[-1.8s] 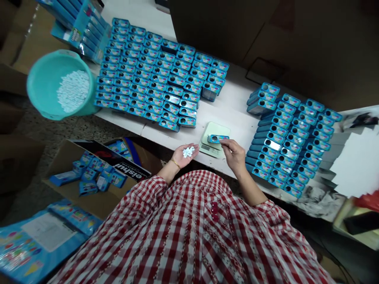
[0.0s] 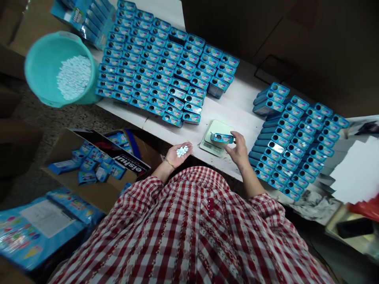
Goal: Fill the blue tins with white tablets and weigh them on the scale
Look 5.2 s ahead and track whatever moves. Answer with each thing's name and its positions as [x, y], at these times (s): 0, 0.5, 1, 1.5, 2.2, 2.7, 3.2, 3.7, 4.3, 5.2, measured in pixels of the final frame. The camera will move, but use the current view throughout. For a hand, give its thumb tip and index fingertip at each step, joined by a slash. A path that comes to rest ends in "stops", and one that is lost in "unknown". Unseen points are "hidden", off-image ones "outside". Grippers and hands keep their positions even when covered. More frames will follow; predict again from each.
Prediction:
blue tin: [223, 138] [224, 134] [217, 94] [215, 92] stops
blue tin: [274, 105] [274, 105] [274, 105] [274, 105] [274, 105] [273, 106] [229, 131] [223, 136] [223, 136] [213, 137]
handful of white tablets: [182, 151] [180, 147] [174, 145] [177, 147] [171, 147] [171, 146] [185, 147] [188, 156] hidden hidden
left hand: [183, 146]/[187, 142] [180, 142]/[183, 139] [174, 141]/[176, 137] [177, 141]/[180, 138] [171, 142]/[174, 139] [170, 142]/[173, 138] [186, 143]/[189, 139] [192, 147]/[199, 146] [190, 151]/[196, 149] unknown
right hand: [224, 146]/[230, 133] [224, 138]/[225, 132] [222, 101]/[224, 91] [213, 133]/[210, 134] [213, 100]/[210, 100] [266, 106]/[266, 103] [235, 134]/[231, 132] [193, 159]/[189, 152] [189, 162]/[187, 161] [220, 142]/[217, 131]

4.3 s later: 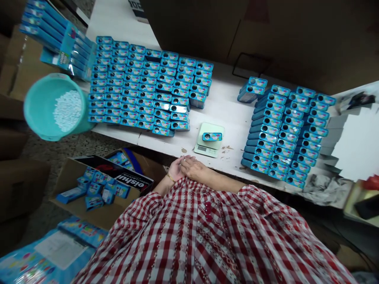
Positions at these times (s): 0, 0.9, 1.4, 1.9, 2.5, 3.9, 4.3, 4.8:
blue tin: [212, 136] [202, 140] [208, 139] [215, 137] [197, 106] stops
blue tin: [255, 89] [255, 89] [255, 89] [255, 89] [255, 89] [255, 89] [257, 89] [226, 135]
handful of white tablets: hidden hidden [195, 141] [182, 151] [180, 152] [189, 143] [207, 142] [198, 151]
right hand: [184, 168]/[182, 168] [210, 144]/[205, 134] [215, 143]/[210, 134] [213, 141]/[217, 133] [234, 139]/[238, 130] [240, 113]/[237, 109] [253, 94]/[247, 95] [228, 139]/[222, 137]

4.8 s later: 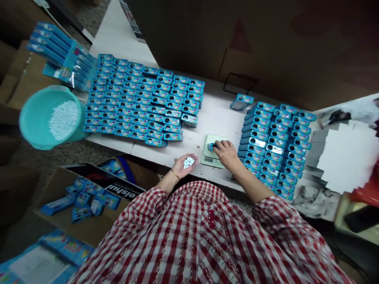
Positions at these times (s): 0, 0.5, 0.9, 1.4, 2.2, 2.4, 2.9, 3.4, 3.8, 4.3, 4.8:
blue tin: [216, 147] [218, 147] [218, 147] [218, 147] [218, 147] [218, 147] [218, 147] [218, 147] [218, 147] [218, 147] [188, 124]
handful of white tablets: [188, 163] [181, 166] [184, 167] [187, 168] [192, 170] [196, 166] [187, 166] [183, 167] [179, 167] [175, 166] [162, 166]
left hand: [189, 155]/[193, 155] [181, 159]/[185, 158] [184, 160]/[189, 158] [187, 161]/[192, 160] [195, 164]/[199, 163] [197, 159]/[201, 159] [187, 160]/[191, 159] [183, 162]/[187, 160] unknown
right hand: [217, 151]/[212, 148] [232, 155]/[235, 146] [225, 157]/[225, 150] [227, 156]/[231, 145] [197, 175]/[193, 176] [204, 168]/[201, 166] [237, 151]/[236, 149] [228, 150]/[226, 149] [237, 147]/[235, 145] [222, 152]/[223, 140] [192, 128]/[191, 120]

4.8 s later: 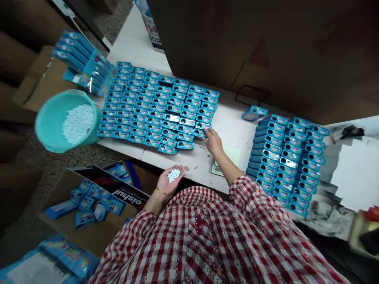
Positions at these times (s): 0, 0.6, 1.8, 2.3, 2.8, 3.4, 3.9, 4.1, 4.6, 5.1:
blue tin: [258, 111] [246, 126] [228, 160] stops
handful of white tablets: [174, 175] [178, 176] [198, 188] [211, 177] [206, 179] [203, 183] [211, 172] [207, 171] [198, 176] [196, 179]
left hand: [173, 169]/[175, 167] [178, 169]/[180, 166] [202, 181]/[207, 179] [212, 170]/[217, 169] [207, 172]/[212, 170] [206, 174]/[210, 174] [213, 165]/[220, 163] [208, 165]/[215, 162] [200, 169]/[206, 166] [197, 172]/[203, 169]
right hand: [206, 138]/[204, 130] [248, 133]/[250, 123] [206, 193]/[202, 191] [223, 175]/[218, 171] [215, 180]/[211, 172] [209, 184]/[206, 179] [226, 167]/[223, 165] [228, 161]/[225, 160] [245, 162]/[244, 160] [237, 165]/[233, 163]

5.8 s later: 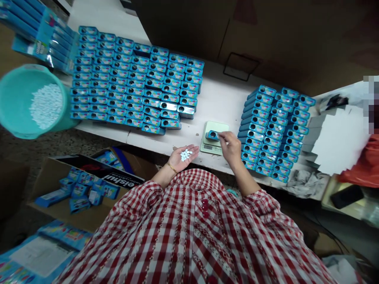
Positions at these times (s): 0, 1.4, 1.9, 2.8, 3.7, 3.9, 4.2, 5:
handful of white tablets: [186, 155] [189, 155] [184, 160] [192, 152] [190, 155] [191, 155] [190, 154] [169, 157]
left hand: [187, 148]/[194, 145] [192, 147]/[198, 145] [188, 150]/[197, 148] [194, 145]/[200, 144] [191, 147]/[197, 145] [193, 146]/[199, 145] [192, 146]/[198, 145] [171, 149]/[173, 150]
right hand: [217, 139]/[212, 137] [214, 135]/[210, 133] [190, 164]/[185, 161] [213, 139]/[211, 139] [220, 138]/[218, 137] [209, 145]/[207, 145] [217, 137]/[215, 136] [219, 143]/[222, 130]

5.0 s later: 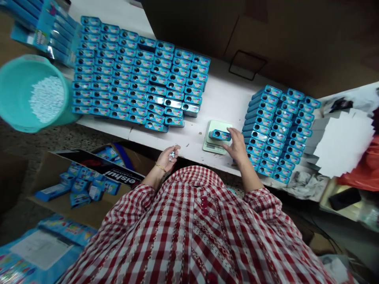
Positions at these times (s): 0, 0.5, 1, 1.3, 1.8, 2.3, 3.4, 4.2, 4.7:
blue tin: [221, 135] [191, 117] stops
blue tin: [252, 166] [252, 166] [251, 165] [236, 153] [224, 139] stops
handful of white tablets: [172, 155] [164, 155] [184, 151] [188, 154] [189, 155] [194, 161] [210, 144] [209, 144] [193, 162]
left hand: [175, 147]/[176, 149] [166, 148]/[167, 150] [187, 146]/[188, 148] [192, 148]/[192, 150] [191, 152]/[195, 149] [195, 159]/[199, 154] [212, 138]/[215, 137] [209, 136]/[215, 136] [193, 154]/[200, 153]
right hand: [223, 143]/[226, 130] [196, 122]/[195, 113] [247, 169]/[246, 166] [238, 158]/[235, 156] [229, 153]/[228, 147] [216, 167]/[214, 164] [215, 143]/[209, 141] [216, 146]/[210, 140] [196, 165]/[192, 162]

